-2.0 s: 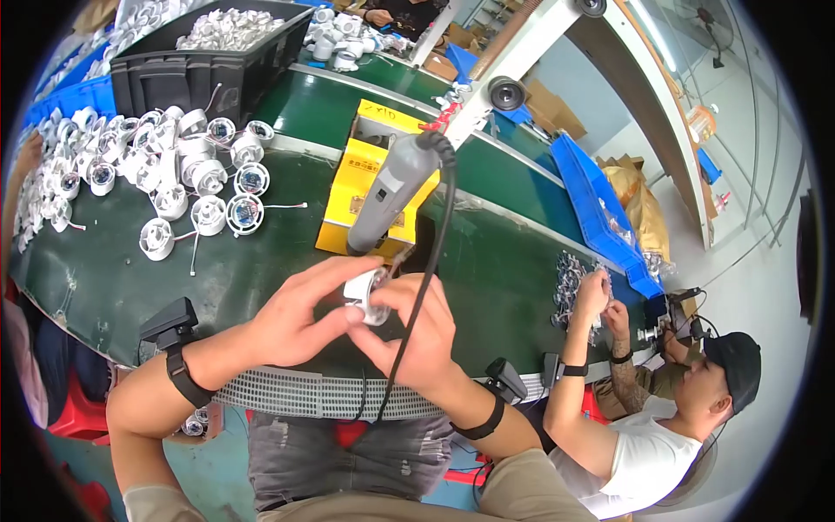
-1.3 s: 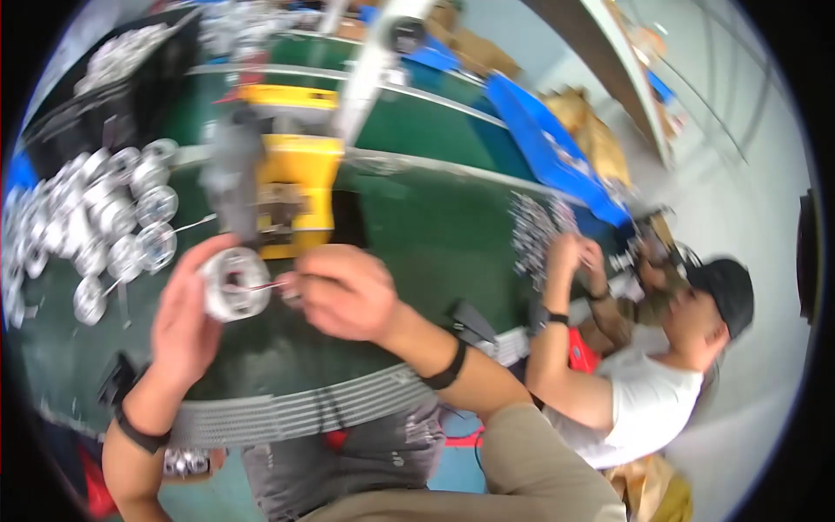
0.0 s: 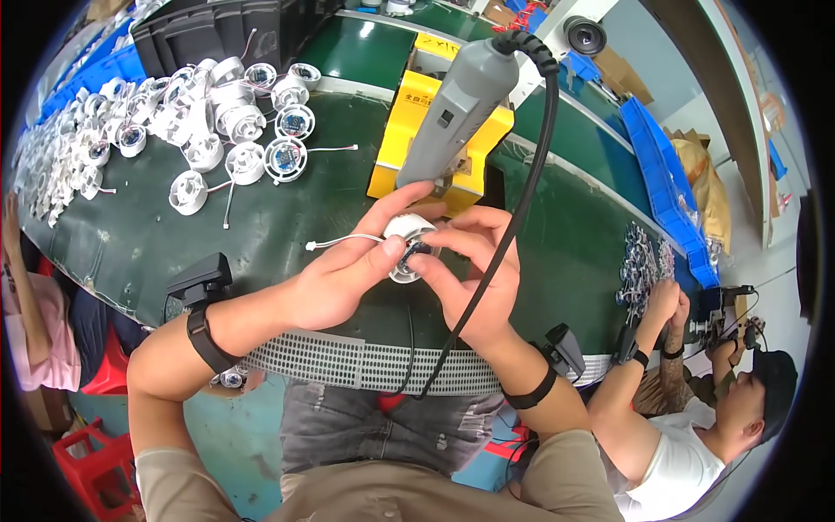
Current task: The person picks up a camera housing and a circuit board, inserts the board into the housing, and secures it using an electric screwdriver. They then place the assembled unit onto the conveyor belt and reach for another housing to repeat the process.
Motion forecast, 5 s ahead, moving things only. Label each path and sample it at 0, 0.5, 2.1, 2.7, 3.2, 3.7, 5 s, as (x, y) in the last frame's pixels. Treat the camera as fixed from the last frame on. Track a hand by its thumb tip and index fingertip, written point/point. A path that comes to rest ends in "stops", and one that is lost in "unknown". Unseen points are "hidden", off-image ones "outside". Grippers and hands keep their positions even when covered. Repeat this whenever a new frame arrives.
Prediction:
grey electric screwdriver: (453, 117) (453, 117) (554, 119) (506, 166) (496, 161) (489, 165) (472, 171)
white round camera housing with wired board: (410, 248) (402, 253) (388, 243) (388, 242) (390, 243) (389, 245) (382, 247)
left hand: (399, 232)/(429, 190) (410, 257)/(419, 220) (391, 235)/(403, 228) stops
right hand: (413, 264)/(430, 240) (419, 251)/(420, 225) (520, 111)/(525, 91) (472, 171)/(479, 125) (467, 167)/(472, 125) (462, 169)/(469, 125) (456, 201)/(448, 132)

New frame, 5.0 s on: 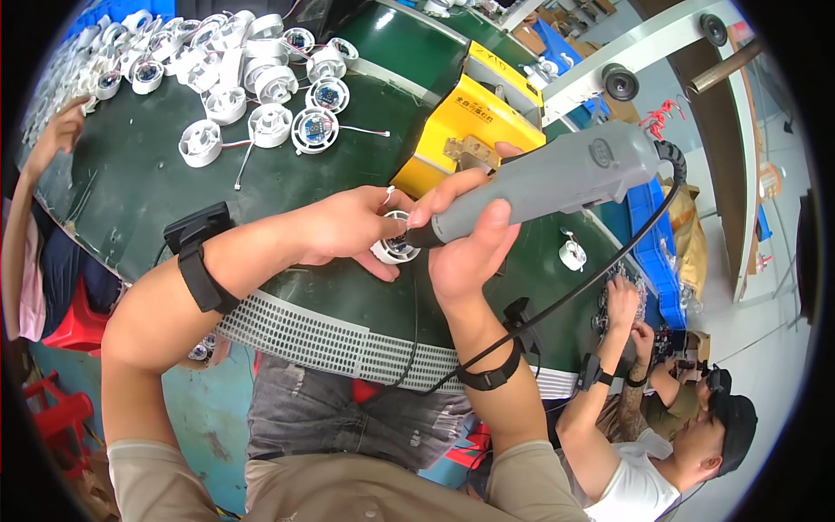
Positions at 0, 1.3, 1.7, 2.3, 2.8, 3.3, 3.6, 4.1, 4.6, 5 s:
grey electric screwdriver: (538, 185) (488, 143) (520, 135) stops
white round camera housing with wired board: (395, 238) (292, 168) hidden hidden hidden hidden hidden hidden hidden hidden
white round camera housing with wired board: (573, 254) (573, 254) (564, 241) (564, 225) (417, 250) (419, 233) (424, 220) (420, 241) (417, 253) (429, 265)
left hand: (410, 222)/(419, 223) (298, 147)/(299, 127) (259, 90)/(259, 65) (342, 239)/(375, 211) (397, 278)/(419, 211) (416, 262)/(439, 197) (415, 210)/(445, 171) (416, 189)/(442, 190) (429, 227)/(455, 205) (439, 243)/(468, 208)
right hand: (508, 208)/(496, 142) (444, 152)/(469, 107) (552, 229)/(589, 228) (528, 217)/(577, 191) (394, 272)/(469, 192) (455, 257)/(468, 220) (463, 261)/(460, 236) (441, 278)/(453, 264) (424, 278)/(429, 254) (424, 277)/(464, 232)

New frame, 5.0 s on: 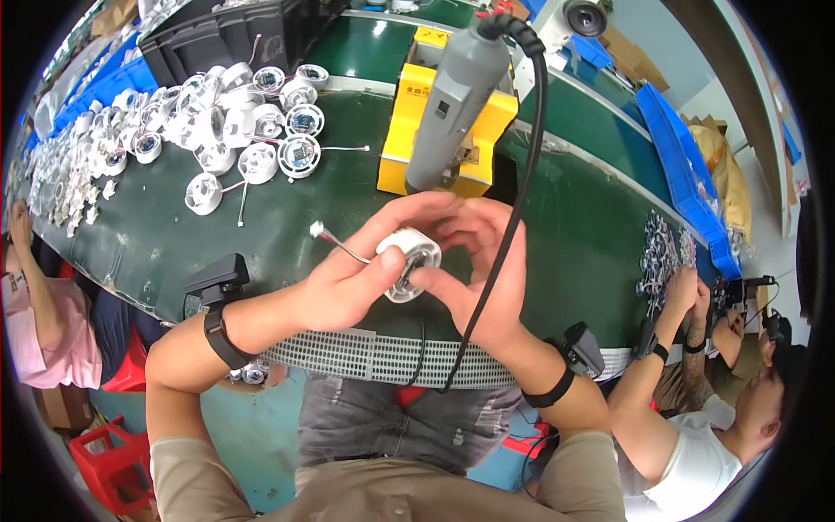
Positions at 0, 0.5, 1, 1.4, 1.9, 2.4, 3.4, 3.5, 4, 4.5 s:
grey electric screwdriver: (453, 108) (453, 108) (519, 110) (564, 90) (557, 82) (573, 99) (519, 142) (517, 142) (521, 141) (507, 136)
white round camera housing with wired board: (408, 264) (409, 245) (401, 237) (397, 230) stops
left hand: (401, 241)/(441, 197) (409, 253)/(431, 215) (406, 234)/(422, 216) (403, 227)/(416, 214) (400, 221)/(412, 211) unknown
right hand: (414, 275)/(443, 222) (429, 250)/(434, 217) (473, 129)/(511, 82) (551, 77)/(549, 54) (525, 79)/(524, 63) (540, 87)/(541, 65) (481, 140)/(479, 106) (476, 140)/(476, 105) (471, 140)/(471, 106) (443, 157)/(443, 115)

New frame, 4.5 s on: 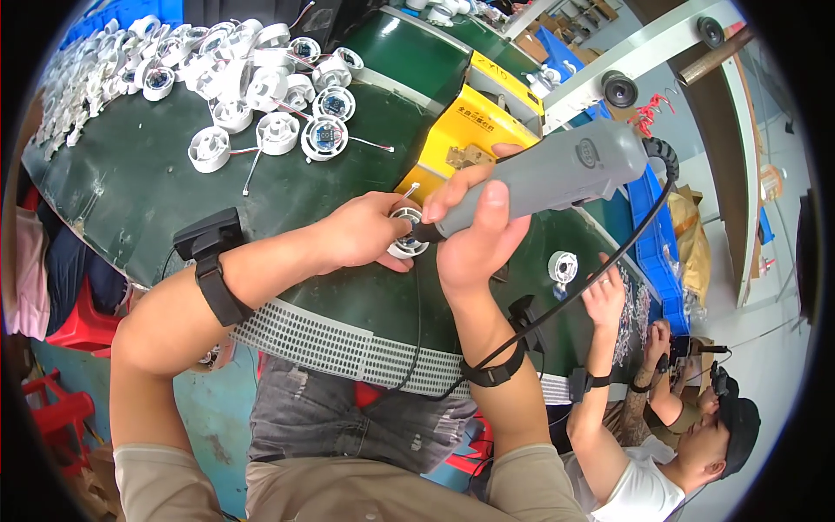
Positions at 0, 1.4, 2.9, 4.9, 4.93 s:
grey electric screwdriver: (541, 177) (471, 122) (471, 122) (598, 146) (597, 145)
white round camera housing with wired board: (407, 232) (302, 95) stops
white round camera housing with wired board: (562, 266) (446, 278) (455, 255) (416, 253) (417, 253)
left hand: (412, 223)/(422, 224) (439, 261)/(460, 251) (436, 252)/(467, 216) (417, 246)/(428, 239) (417, 246)/(428, 239)
right hand: (499, 184)/(495, 144) (416, 292)/(455, 215) (454, 269)/(465, 252) (573, 134)/(575, 115) (573, 135)/(575, 115)

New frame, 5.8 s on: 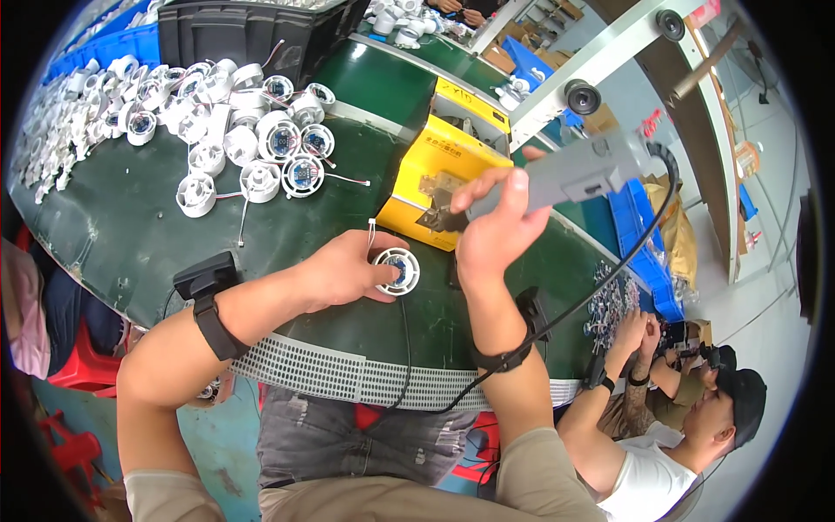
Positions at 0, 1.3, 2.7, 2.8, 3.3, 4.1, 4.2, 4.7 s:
grey electric screwdriver: (558, 177) (501, 209) (450, 174) stops
white round camera housing with wired board: (395, 271) (385, 268) hidden hidden hidden hidden hidden (166, 139)
white round camera housing with wired board: hidden hidden (607, 274) (607, 274) (563, 273) (475, 342) (489, 328) (468, 294)
left hand: (397, 275)/(405, 255) (392, 264)/(396, 249) (247, 145)/(245, 108) (263, 147)/(264, 122) (305, 266)/(310, 262) (409, 330)/(430, 286) (426, 314)/(441, 279) (424, 282)/(439, 264)
right hand: (519, 169)/(524, 147) (447, 227)/(461, 186) (432, 213)/(452, 180) (537, 213)/(559, 209) (511, 260)/(528, 252) (439, 316)/(431, 288) (437, 334)/(452, 299) (443, 336)/(445, 315)

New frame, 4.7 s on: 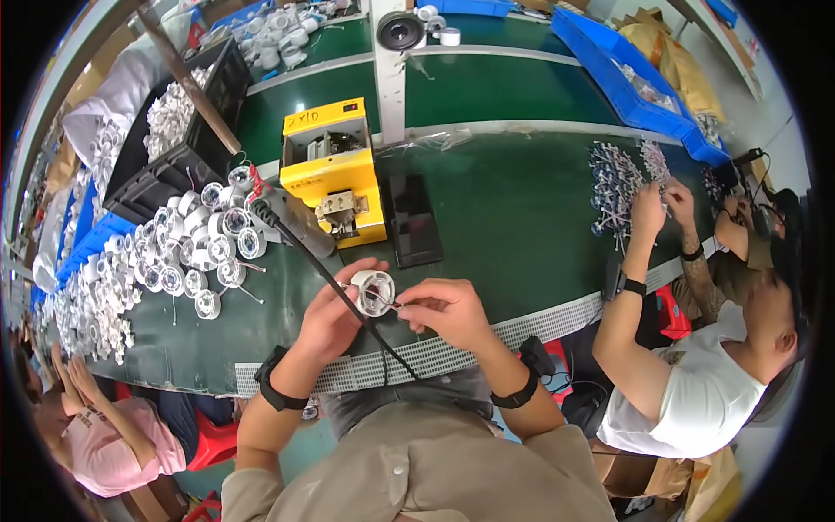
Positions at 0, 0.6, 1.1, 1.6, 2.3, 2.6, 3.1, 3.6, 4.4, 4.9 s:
grey electric screwdriver: (295, 222) (295, 222) (295, 222) (370, 158) (346, 166) (341, 228) (336, 229) (336, 229) (336, 232) (344, 237)
white round camera housing with wired board: (373, 292) (375, 292) (357, 293) (348, 282) (337, 275) (338, 277) (339, 277) (338, 276) (338, 275) (315, 277)
left hand: (355, 288)/(374, 261) (365, 292)/(384, 258) (365, 293)/(374, 271) (362, 276)/(371, 261) (351, 267)/(357, 256) (353, 268)/(359, 258) (353, 266)/(359, 257) (354, 263)/(360, 256) (354, 262)/(361, 256) (334, 268)/(335, 255)
right hand: (405, 316)/(398, 299) (391, 300)/(396, 286) (368, 268)/(386, 224) (354, 171)/(382, 123) (338, 188)/(351, 155) (343, 238)/(358, 196) (338, 244)/(352, 204) (347, 237)/(358, 197) (353, 233)/(359, 198) (334, 258)/(353, 217)

